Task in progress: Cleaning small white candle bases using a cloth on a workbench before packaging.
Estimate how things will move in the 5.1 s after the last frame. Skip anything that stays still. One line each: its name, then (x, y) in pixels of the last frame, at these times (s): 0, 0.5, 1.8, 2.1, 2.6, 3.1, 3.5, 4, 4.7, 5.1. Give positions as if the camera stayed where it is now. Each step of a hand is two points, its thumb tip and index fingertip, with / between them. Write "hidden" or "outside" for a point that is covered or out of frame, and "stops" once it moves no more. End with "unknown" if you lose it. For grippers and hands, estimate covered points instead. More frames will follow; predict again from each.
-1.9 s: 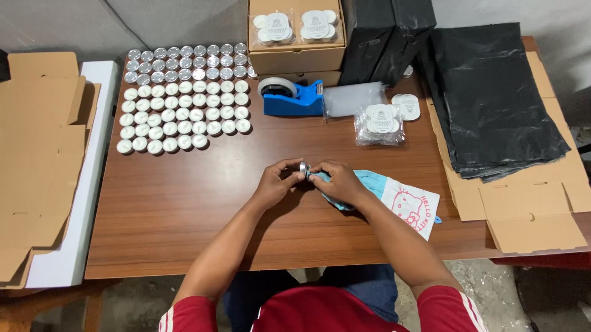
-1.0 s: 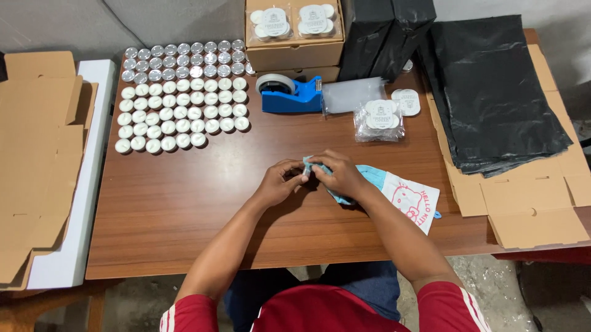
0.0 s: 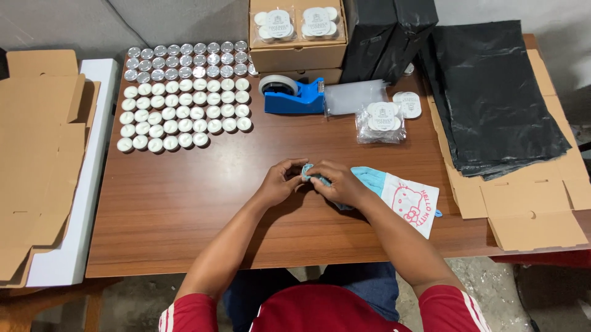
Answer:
right hand: (311, 179)/(305, 174) (313, 173)/(306, 167) (313, 170)/(306, 166) (311, 175)/(305, 170) (311, 168)/(306, 164) (311, 168)/(306, 165) (311, 166)/(306, 163) (312, 167)/(306, 163) (312, 169)/(305, 165) (313, 172)/(306, 169)

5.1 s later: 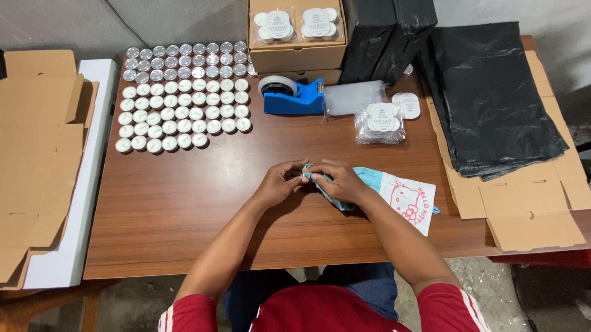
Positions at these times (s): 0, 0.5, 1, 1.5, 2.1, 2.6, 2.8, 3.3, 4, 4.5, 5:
left hand: (307, 180)/(307, 162) (306, 175)/(303, 158) (305, 170)/(304, 159) (304, 175)/(303, 156) (301, 171)/(307, 159) (300, 172)/(307, 159) (301, 171)/(306, 158) (305, 181)/(303, 161) (307, 182)/(306, 161) (305, 180)/(304, 160) (303, 169)/(307, 158)

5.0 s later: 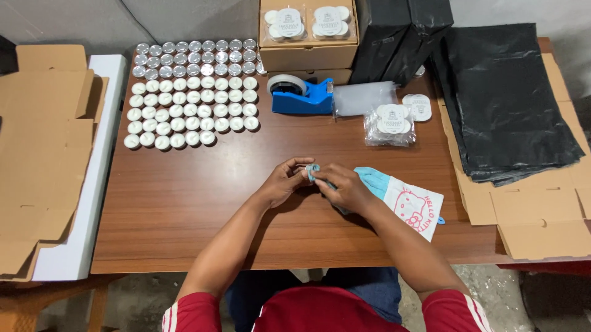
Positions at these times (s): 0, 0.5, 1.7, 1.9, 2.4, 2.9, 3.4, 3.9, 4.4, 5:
left hand: (310, 170)/(314, 159) (313, 185)/(312, 162) (311, 179)/(309, 162) (310, 178)/(308, 160) (313, 184)/(312, 161) (315, 179)/(313, 156) (311, 175)/(313, 158) (314, 183)/(316, 162) stops
right hand: (315, 181)/(312, 175) (319, 172)/(315, 166) (318, 171)/(315, 166) (318, 180)/(315, 175) (315, 178)/(311, 173) (322, 171)/(316, 165) (317, 180)/(312, 174) (320, 178)/(315, 172) stops

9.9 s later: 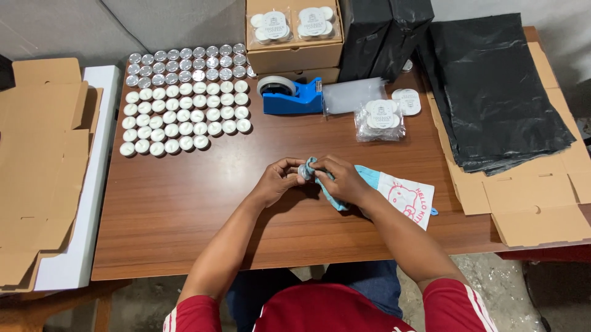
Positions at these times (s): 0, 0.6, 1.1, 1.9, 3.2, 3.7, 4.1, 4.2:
right hand: (317, 172)/(312, 167) (313, 176)/(309, 171) (310, 181)/(303, 176) (313, 171)/(307, 166) (311, 176)/(307, 171) (311, 171)/(308, 166) (313, 168)/(310, 163) (315, 173)/(312, 169)

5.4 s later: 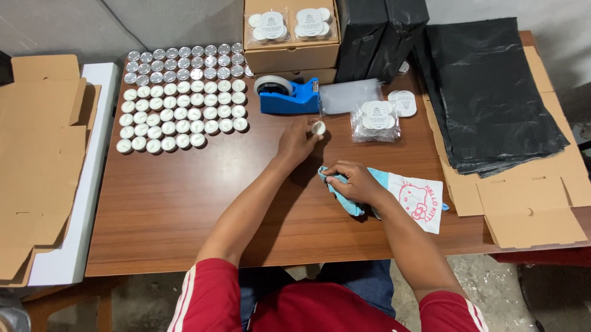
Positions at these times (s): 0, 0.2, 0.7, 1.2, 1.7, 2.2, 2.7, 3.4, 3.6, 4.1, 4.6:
white tealight candle in metal cup: (198, 140) (198, 140) (198, 140) (220, 144) (286, 142) (293, 147) (303, 163) stops
blue and white Hello Kitty cloth: (385, 195) (386, 194) (396, 194) (390, 192) (377, 195) (386, 196) (377, 191) (375, 189) stops
left hand: (318, 135)/(314, 122) (324, 136)/(320, 123) (251, 153)/(245, 141) (235, 153)/(228, 146) (290, 146)/(287, 139) (296, 151)/(292, 137) (303, 168)/(303, 153) (304, 173)/(301, 155) stops
right hand: (328, 178)/(325, 175) (330, 177)/(327, 174) (341, 163)/(336, 160) (331, 170)/(328, 165) (316, 182)/(312, 179) (324, 182)/(322, 176) (312, 169)/(306, 159) (310, 174)/(306, 170) (314, 164)/(309, 161) (310, 171)/(307, 167) (312, 163)/(308, 158)

